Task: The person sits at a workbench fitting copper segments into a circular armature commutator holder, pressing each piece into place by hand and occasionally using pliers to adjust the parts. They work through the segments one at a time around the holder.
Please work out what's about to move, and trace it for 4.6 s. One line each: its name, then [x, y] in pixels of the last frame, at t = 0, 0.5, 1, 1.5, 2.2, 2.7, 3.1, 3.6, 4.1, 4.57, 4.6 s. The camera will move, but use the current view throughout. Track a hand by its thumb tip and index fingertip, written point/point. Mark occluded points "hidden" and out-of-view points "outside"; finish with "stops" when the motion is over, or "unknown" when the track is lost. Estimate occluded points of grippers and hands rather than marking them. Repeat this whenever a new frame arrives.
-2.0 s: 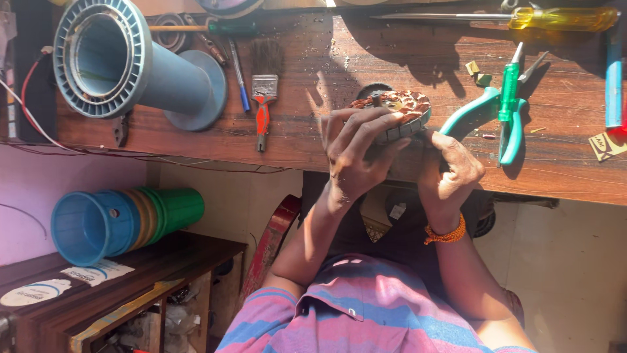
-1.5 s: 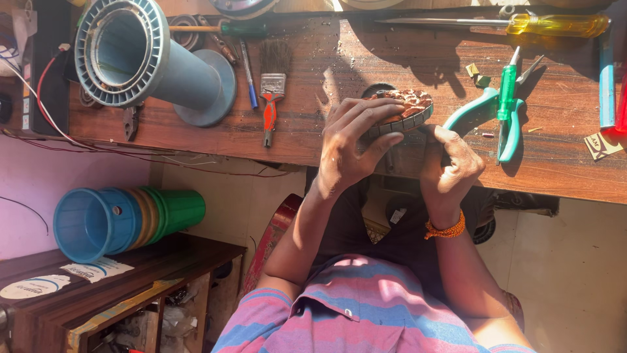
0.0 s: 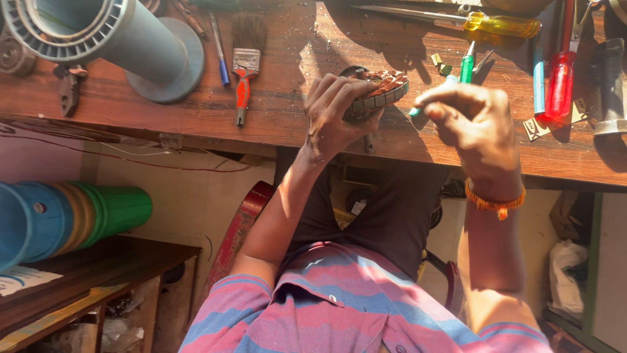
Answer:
copper-wound motor stator with shaft: [373, 92] [381, 93] [390, 93] [385, 93] [380, 93] [380, 96] [379, 99] [385, 88] [382, 93] stops
left hand: [380, 106]/[374, 85] [387, 110]/[380, 87] [390, 71]/[385, 51] [384, 87]/[391, 80] [377, 112]/[380, 81] [390, 116]/[390, 88] [390, 119]/[384, 92] [400, 85]/[384, 59] [375, 94]/[386, 91] [387, 123]/[386, 83] [387, 128]/[385, 84]
right hand: [429, 110]/[422, 106] [412, 53]/[406, 53] [388, 45]/[396, 38] [392, 112]/[401, 108] [389, 134]/[391, 133] [426, 122]/[422, 113] [418, 95]/[422, 91] [392, 68]/[409, 58] [383, 112]/[397, 105] [392, 132]/[395, 132] [393, 135]/[395, 135]

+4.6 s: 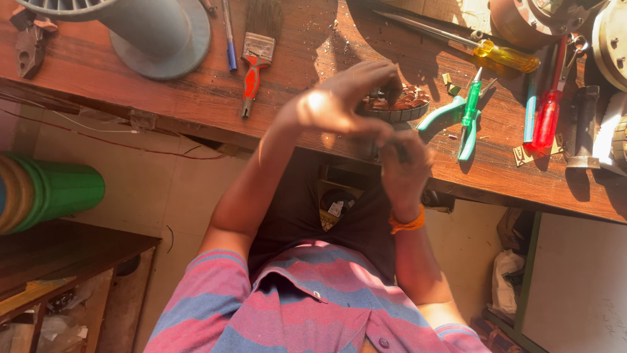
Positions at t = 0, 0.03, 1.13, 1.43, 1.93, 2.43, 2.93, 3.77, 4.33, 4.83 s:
left hand: [388, 132]/[391, 93] [388, 137]/[391, 94] [405, 102]/[384, 84] [392, 102]/[400, 96] [386, 112]/[392, 98] [392, 125]/[387, 98] [397, 128]/[390, 94] [384, 105]/[391, 103] [391, 130]/[388, 99] [391, 123]/[385, 96]
right hand: [386, 140]/[389, 141] [385, 143]/[388, 143] [395, 71]/[410, 64] [393, 96]/[410, 88] [383, 138]/[390, 139] [428, 131]/[434, 128] [405, 88]/[411, 83] [385, 133]/[396, 132] [416, 145]/[418, 142] [426, 102]/[430, 95]

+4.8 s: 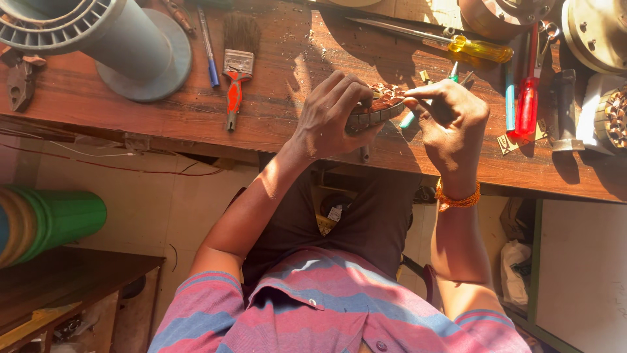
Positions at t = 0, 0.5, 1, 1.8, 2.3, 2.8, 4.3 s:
left hand: [377, 123]/[368, 98] [388, 96]/[374, 79] [373, 105]/[378, 105] [385, 124]/[384, 97] [388, 126]/[381, 100] [399, 114]/[379, 74] [387, 122]/[384, 98]
right hand: [408, 100]/[411, 93] [377, 72]/[390, 63] [373, 124]/[388, 117] [416, 125]/[418, 118] [398, 106]/[401, 103] [390, 76]/[402, 68] [422, 100]/[429, 98]

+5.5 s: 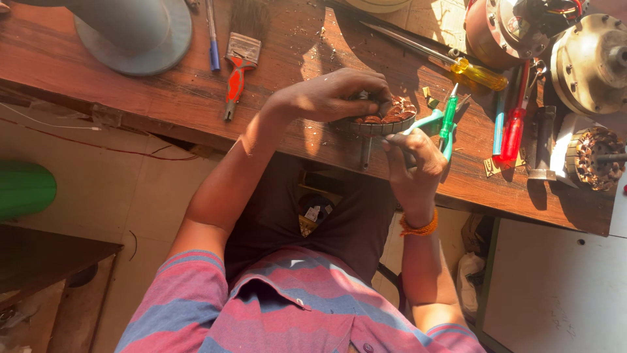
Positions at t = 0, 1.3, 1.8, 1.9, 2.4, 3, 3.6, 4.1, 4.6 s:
left hand: [377, 113]/[386, 106] [378, 133]/[376, 108] [386, 139]/[381, 111] [390, 137]/[379, 103] [373, 111]/[377, 111] [379, 144]/[381, 110] [383, 134]/[380, 112] [389, 136]/[386, 112] [392, 117]/[382, 92]
right hand: [388, 138]/[395, 139] [407, 123]/[417, 122] [396, 101]/[405, 97] [390, 96]/[399, 90] [378, 124]/[393, 120] [377, 158]/[379, 154] [405, 117]/[411, 111] [417, 122]/[417, 114] [389, 80]/[401, 74]

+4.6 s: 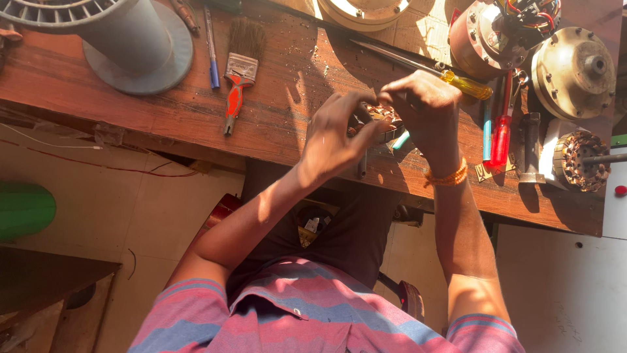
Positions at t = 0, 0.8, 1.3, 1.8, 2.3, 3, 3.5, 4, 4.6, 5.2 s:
left hand: [386, 127]/[375, 105] [376, 117]/[380, 113] [373, 153]/[372, 114] [378, 142]/[373, 119] [386, 143]/[379, 120] [392, 133]/[375, 93] [373, 122]/[378, 120] [372, 139]/[379, 115] [373, 145]/[376, 118] [380, 147]/[386, 119]
right hand: [381, 92]/[392, 87] [377, 125]/[390, 120] [367, 155]/[370, 158] [396, 136]/[405, 133] [399, 128]/[409, 124] [385, 101]/[399, 95] [376, 141]/[391, 139] [367, 157]/[370, 160] [404, 136]/[409, 131] [400, 132]/[405, 123]

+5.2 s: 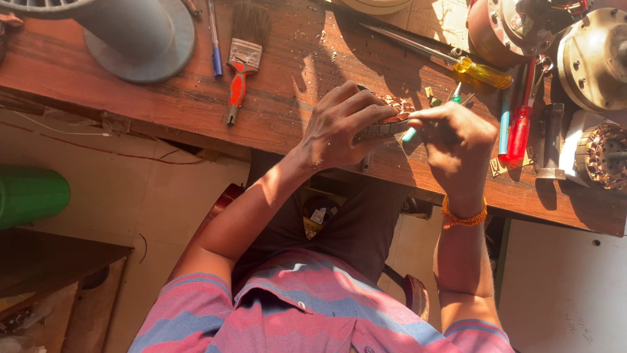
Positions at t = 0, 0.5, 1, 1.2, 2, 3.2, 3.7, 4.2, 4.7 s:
left hand: [390, 139]/[396, 109] [402, 106]/[388, 75] [376, 104]/[381, 105] [386, 101]/[392, 85] [381, 104]/[388, 102] [372, 111]/[379, 106] [378, 127]/[373, 103] [376, 139]/[369, 107] [377, 135]/[369, 109]
right hand: [411, 123]/[416, 113] [392, 87]/[402, 80] [393, 80]/[409, 77] [397, 78]/[415, 76] [395, 109]/[401, 105] [375, 147]/[374, 142] [367, 143]/[367, 140] [378, 152]/[371, 146] [368, 149]/[366, 142]

